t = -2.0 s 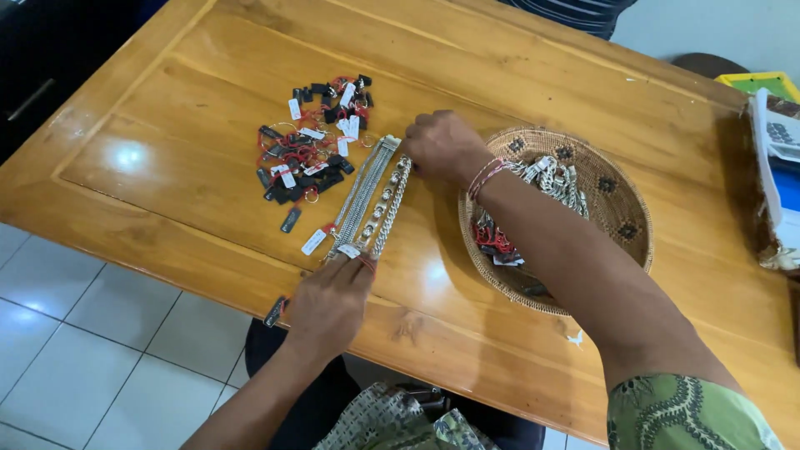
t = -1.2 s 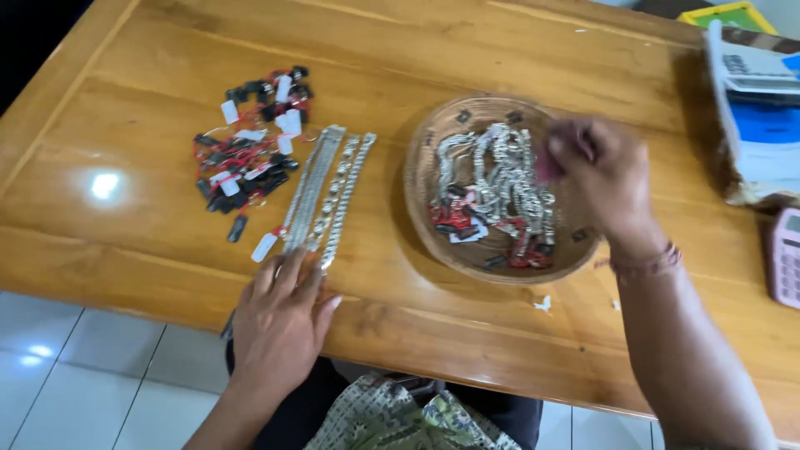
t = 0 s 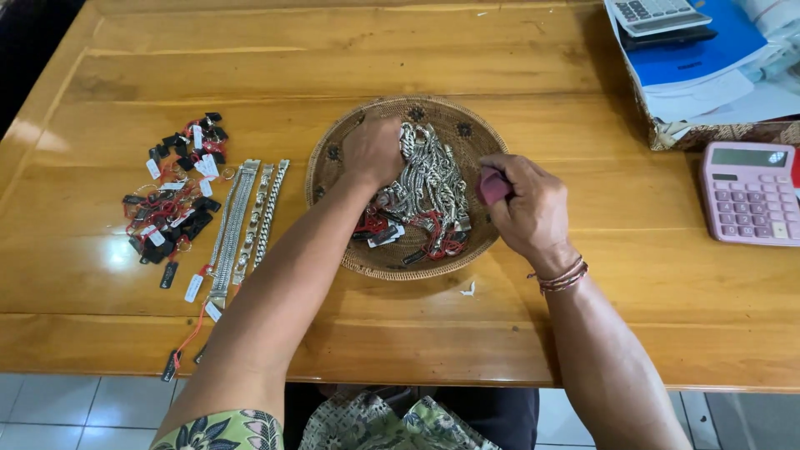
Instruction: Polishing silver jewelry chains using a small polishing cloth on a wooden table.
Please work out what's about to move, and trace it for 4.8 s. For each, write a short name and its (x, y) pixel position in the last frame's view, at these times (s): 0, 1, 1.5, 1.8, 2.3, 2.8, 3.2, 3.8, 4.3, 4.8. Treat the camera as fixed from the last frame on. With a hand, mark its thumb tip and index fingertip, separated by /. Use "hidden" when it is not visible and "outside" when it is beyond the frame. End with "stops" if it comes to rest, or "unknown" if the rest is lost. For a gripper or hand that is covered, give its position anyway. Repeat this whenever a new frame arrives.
small maroon polishing cloth: (492, 186) (486, 188) (483, 190) (487, 185) (462, 185) (426, 187) (436, 188) (445, 193) (453, 197) (465, 208)
flat patterned silver chain bracelet with tag: hidden hidden (385, 148) (393, 106) (401, 67) (384, 78) (370, 79) (329, 147) (411, 211) (415, 218)
left hand: (392, 153)/(397, 143) (380, 151)/(384, 150) (392, 113)/(379, 112) (403, 45)/(384, 52) outside outside outside outside/(314, 21) (418, 244)/(422, 210) (414, 207)/(410, 218)
right hand: (492, 172)/(481, 164) (487, 178)/(477, 167) (482, 184)/(473, 170) (493, 184)/(474, 165) (430, 191)/(435, 178) (404, 185)/(421, 199) (412, 196)/(426, 196) (429, 222)/(429, 220) (434, 213)/(434, 185) (438, 210)/(433, 205)

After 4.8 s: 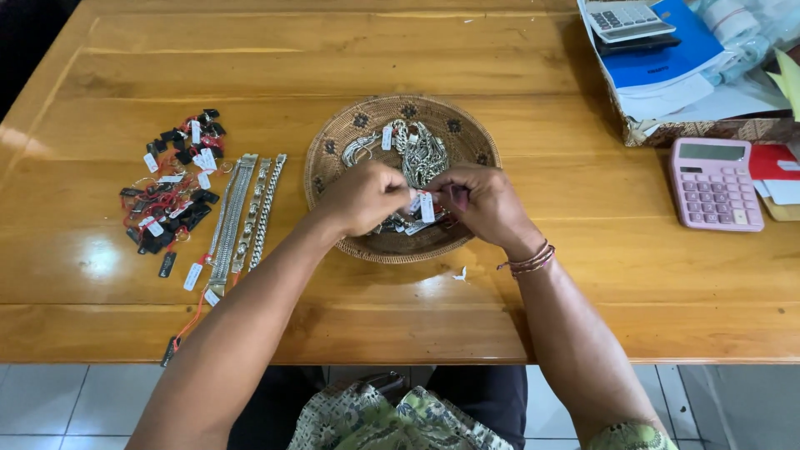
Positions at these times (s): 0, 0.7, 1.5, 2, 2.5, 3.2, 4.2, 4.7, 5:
small maroon polishing cloth: (458, 195) (453, 205) (464, 199) (460, 190) (456, 179) (443, 162) (416, 187) stops
flat patterned silver chain bracelet with tag: (411, 205) (413, 210) (421, 207) (421, 189) (410, 175) (396, 170) (393, 186) hidden hidden
left hand: (410, 194)/(406, 206) (411, 193)/(407, 210) (428, 201)/(419, 201) (410, 170)/(410, 188) (374, 143)/(408, 105) (399, 174)/(400, 182) (407, 181)/(408, 201) (418, 196)/(410, 213) (412, 199)/(408, 215)
right hand: (433, 197)/(428, 192) (432, 213)/(425, 200) (434, 195)/(434, 203) (455, 180)/(456, 193) (425, 178)/(425, 144) (416, 168)/(428, 137) (410, 168)/(413, 178) (419, 171)/(421, 186) (424, 170)/(421, 189)

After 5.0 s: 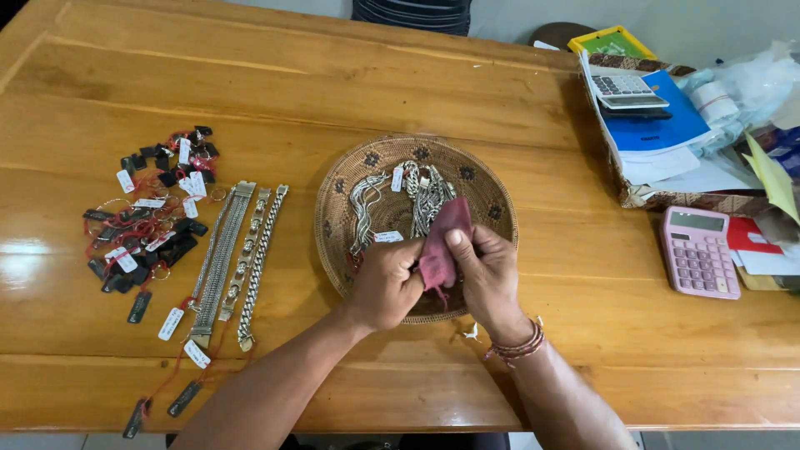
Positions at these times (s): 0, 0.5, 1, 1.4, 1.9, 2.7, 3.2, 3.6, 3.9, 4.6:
small maroon polishing cloth: (441, 245) (440, 250) (441, 248) (443, 243) (438, 264) (444, 265) (448, 240) (439, 233) (504, 220) (448, 234)
flat patterned silver chain bracelet with tag: hidden hidden hidden hidden (438, 240) hidden hidden (445, 265) (418, 242) (433, 266)
left hand: (438, 260)/(432, 276) (437, 252)/(423, 273) (433, 248)/(433, 249) (437, 256)/(429, 262) (436, 252)/(434, 277) (442, 262)/(458, 275) (446, 268)/(456, 281) (442, 260)/(449, 280) (421, 243)/(435, 241) (450, 284)/(457, 255)
right hand: (451, 230)/(445, 248) (447, 225)/(440, 238) (436, 232)/(432, 236) (437, 232)/(434, 242) (445, 243)/(441, 237) (465, 242)/(445, 250) (468, 218)/(452, 232) (445, 230)/(433, 223) (500, 215)/(486, 224) (451, 233)/(448, 251)

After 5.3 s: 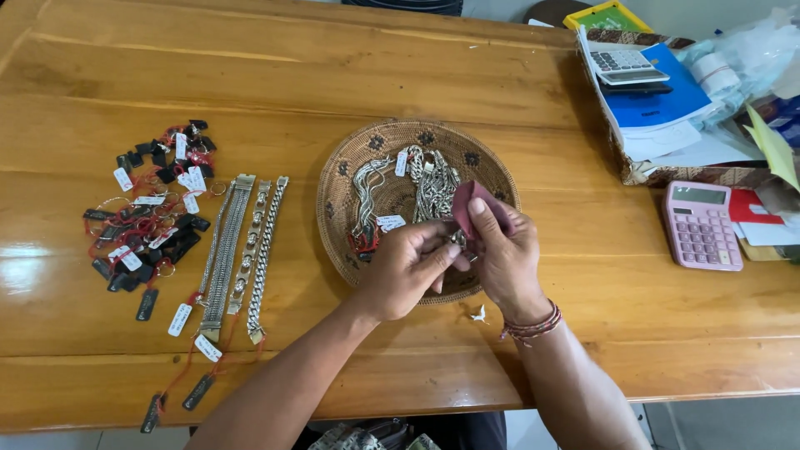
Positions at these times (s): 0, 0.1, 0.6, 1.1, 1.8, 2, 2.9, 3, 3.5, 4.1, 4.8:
small maroon polishing cloth: (472, 207) (473, 206) (464, 217) (454, 226) (486, 209) (461, 237) (441, 228) (450, 218) (464, 222) (457, 224) (460, 243)
flat patterned silver chain bracelet with tag: (458, 240) (454, 237) (443, 248) (444, 241) (445, 231) (437, 256) (448, 249) (450, 248) (449, 242) (448, 235) (450, 216)
left hand: (459, 250)/(469, 241) (456, 250)/(463, 250) (462, 246)/(473, 249) (459, 248)/(450, 263) (451, 234)/(449, 254) (454, 234)/(460, 242) (452, 257)/(460, 263) (454, 257)/(468, 259) (461, 251)/(480, 253) (443, 236)/(465, 242) (441, 240)/(454, 218)
right hand: (473, 201)/(464, 225) (476, 205)/(471, 223) (449, 213)/(450, 221) (446, 222)/(452, 230) (502, 196)/(488, 209) (479, 221)/(479, 208) (453, 223)/(447, 215) (467, 206)/(451, 230) (469, 211)/(447, 233) (472, 205)/(450, 240) (446, 247)/(452, 235)

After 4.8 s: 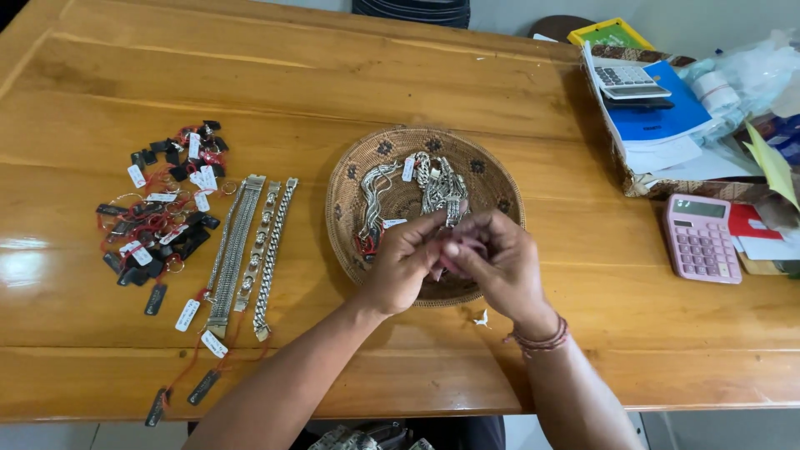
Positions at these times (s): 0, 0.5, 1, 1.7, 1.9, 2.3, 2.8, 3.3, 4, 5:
small maroon polishing cloth: (461, 245) (457, 240) (462, 242) (436, 222) (437, 222) (449, 205) (429, 216) (463, 200) (422, 243) (428, 242)
flat patterned silver chain bracelet with tag: (452, 219) (464, 213) (455, 214) (405, 214) (405, 201) (400, 197) (411, 207) (413, 211) (425, 208) (419, 211)
left hand: (443, 242)/(456, 221) (462, 254)/(479, 245) (452, 258)/(474, 239) (412, 209)/(423, 219) (416, 205)/(428, 213) (407, 210)/(416, 214) (428, 204)/(438, 224) (434, 208)/(442, 218) (424, 210)/(447, 226) (429, 215)/(442, 234)
right hand: (448, 249)/(454, 237) (457, 217)/(450, 246) (445, 232)/(448, 249) (444, 244)/(452, 213) (450, 234)/(452, 228) (492, 204)/(483, 205) (444, 233)/(435, 207) (478, 210)/(472, 207) (412, 242)/(412, 233) (436, 223)/(426, 254)

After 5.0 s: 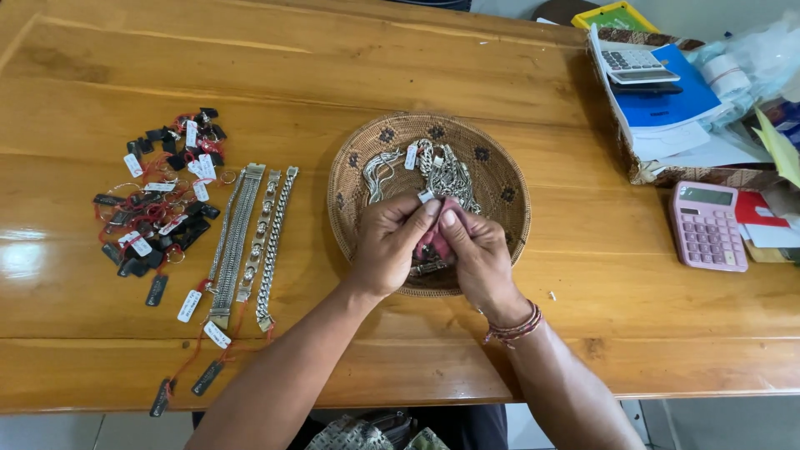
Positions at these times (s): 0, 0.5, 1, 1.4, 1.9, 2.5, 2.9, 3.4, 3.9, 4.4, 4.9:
small maroon polishing cloth: (436, 231) (434, 242) (429, 250) (430, 256) (461, 244) (450, 249) (442, 244) (427, 242) (437, 243) (417, 247) (435, 240)
flat patterned silver chain bracelet with tag: (428, 200) (428, 201) (427, 205) (431, 216) (438, 209) (434, 208) (432, 205) (427, 214) (419, 209) (409, 200) (430, 202)
left hand: (437, 204)/(450, 223) (430, 207)/(450, 202) (426, 198)/(446, 196) (423, 201)/(442, 199) (445, 208)/(455, 221) (445, 204)/(450, 221) (439, 209)/(448, 219) (426, 198)/(432, 213) (415, 185)/(421, 208) (401, 178)/(409, 191) (440, 205)/(436, 230)
right hand: (445, 212)/(434, 243) (434, 226)/(423, 239) (432, 236)/(420, 227) (432, 236)/(425, 246) (458, 214)/(446, 255) (452, 221)/(439, 250) (443, 223)/(431, 245) (421, 243)/(420, 253) (446, 218)/(436, 230) (431, 239)/(430, 233) (438, 221)/(435, 249)

